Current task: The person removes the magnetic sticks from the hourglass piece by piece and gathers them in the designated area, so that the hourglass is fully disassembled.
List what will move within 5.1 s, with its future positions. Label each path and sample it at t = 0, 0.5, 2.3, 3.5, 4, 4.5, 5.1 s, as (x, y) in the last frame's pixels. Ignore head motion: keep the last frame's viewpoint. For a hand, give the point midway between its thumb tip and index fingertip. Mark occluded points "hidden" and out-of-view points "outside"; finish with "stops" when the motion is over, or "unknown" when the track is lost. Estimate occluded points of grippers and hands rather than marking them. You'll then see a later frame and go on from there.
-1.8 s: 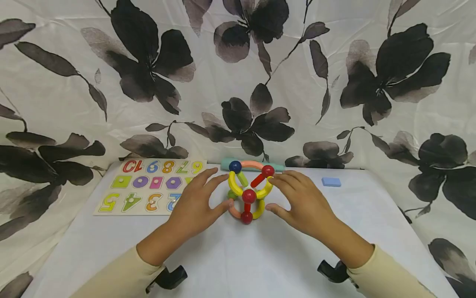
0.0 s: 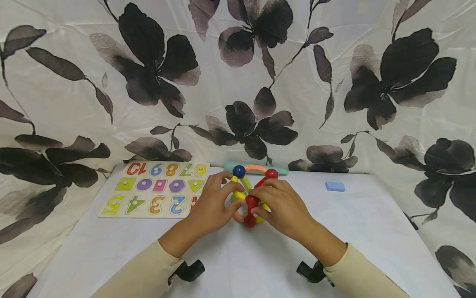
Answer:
yellow curved magnetic stick: (234, 187) (226, 196) (167, 243) (166, 242) hidden hidden hidden
red magnetic ball: (252, 200) (252, 200) (252, 200) (252, 200) (252, 200) (254, 201) (264, 197)
blue magnetic ball: (239, 171) (239, 171) (239, 171) (239, 171) (238, 172) (237, 174) (233, 181)
red magnetic ball: (271, 175) (271, 175) (271, 175) (271, 175) (271, 175) (269, 174) (262, 167)
left hand: (237, 197) (225, 198) (166, 244) (210, 190) (235, 172) (234, 174) (231, 180)

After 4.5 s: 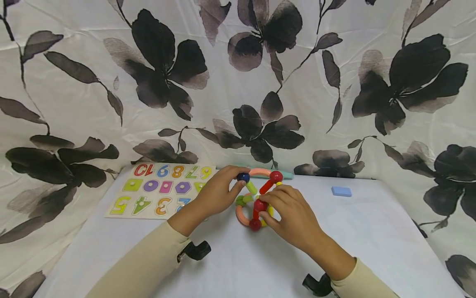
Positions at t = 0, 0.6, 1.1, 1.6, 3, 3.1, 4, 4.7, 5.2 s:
yellow curved magnetic stick: (279, 184) (277, 179) (276, 174) stops
red magnetic ball: (260, 204) (270, 201) (276, 194) (278, 192) (283, 192) (283, 192) (282, 191) (288, 191) (303, 186)
blue magnetic ball: (243, 177) (240, 184) (240, 189) (241, 190) (247, 199) stops
pink curved magnetic stick: (260, 171) (253, 171) (247, 173) (247, 173) (246, 180) (245, 181) hidden hidden hidden
red magnetic ball: (276, 177) (269, 170) (261, 167) (260, 166) (257, 171) stops
left hand: (241, 177) (237, 183) (236, 189) (236, 190) (241, 193) (240, 188) (255, 172) (254, 170) (250, 170)
right hand: (253, 206) (264, 202) (272, 195) (271, 194) (274, 193) (273, 193) (272, 191) (278, 191) (292, 185)

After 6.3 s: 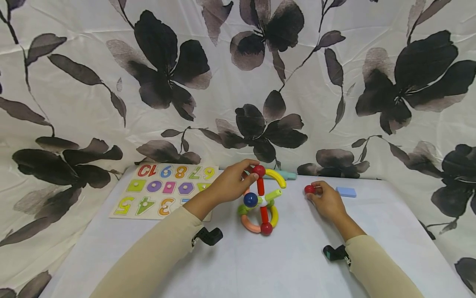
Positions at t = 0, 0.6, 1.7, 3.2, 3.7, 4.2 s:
short lime green magnetic stick: (274, 195) (274, 195) (274, 195) (314, 202) (324, 224) (325, 236)
right hand: (303, 189) (297, 186) (262, 196) (305, 203) (313, 221) (311, 235)

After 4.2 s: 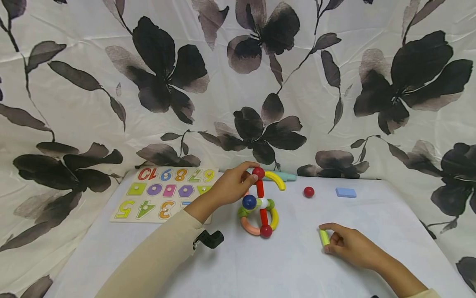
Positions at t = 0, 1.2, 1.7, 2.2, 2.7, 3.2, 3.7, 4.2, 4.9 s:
yellow curved magnetic stick: (277, 178) (277, 178) (277, 178) (277, 178) (275, 177) (270, 174) (260, 173) (252, 174) (250, 175)
blue magnetic ball: (249, 202) (249, 202) (249, 202) (250, 202) (255, 203) (265, 201) (276, 195) (280, 191) (282, 190)
pink curved magnetic stick: hidden hidden hidden hidden (248, 191) (251, 192) (257, 195) (262, 197) (264, 199)
red magnetic ball: (258, 173) (258, 173) (258, 173) (258, 173) (257, 174) (252, 175) (248, 178) (246, 185) (247, 188)
left hand: (252, 171) (252, 171) (252, 171) (252, 171) (249, 171) (245, 172) (240, 176) (237, 185) (235, 189)
right hand: (311, 237) (258, 210) (243, 204) (243, 205) (248, 203) (258, 197) (269, 191) (273, 188) (276, 186)

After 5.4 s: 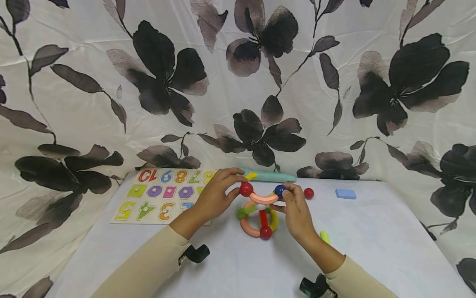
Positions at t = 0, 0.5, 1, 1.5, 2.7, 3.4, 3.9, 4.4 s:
yellow curved magnetic stick: (250, 176) (243, 186) (236, 196) (212, 215) (164, 245) stops
left hand: (237, 186) (238, 187) (232, 188) (213, 202) (168, 229) (167, 234) (174, 222) (226, 208)

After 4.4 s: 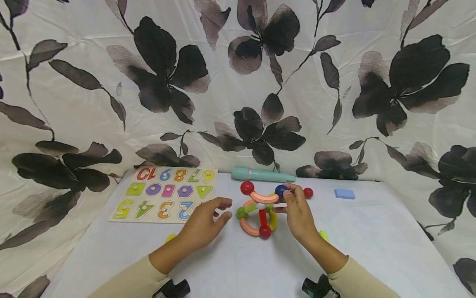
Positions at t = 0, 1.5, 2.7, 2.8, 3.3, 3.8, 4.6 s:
blue magnetic ball: (281, 191) (281, 192) (284, 191) (284, 190) (283, 188) (291, 186) (322, 184)
left hand: (226, 207) (253, 200) stops
right hand: (275, 187) (271, 191) (272, 191) (272, 191) (271, 188) (279, 187) (315, 184)

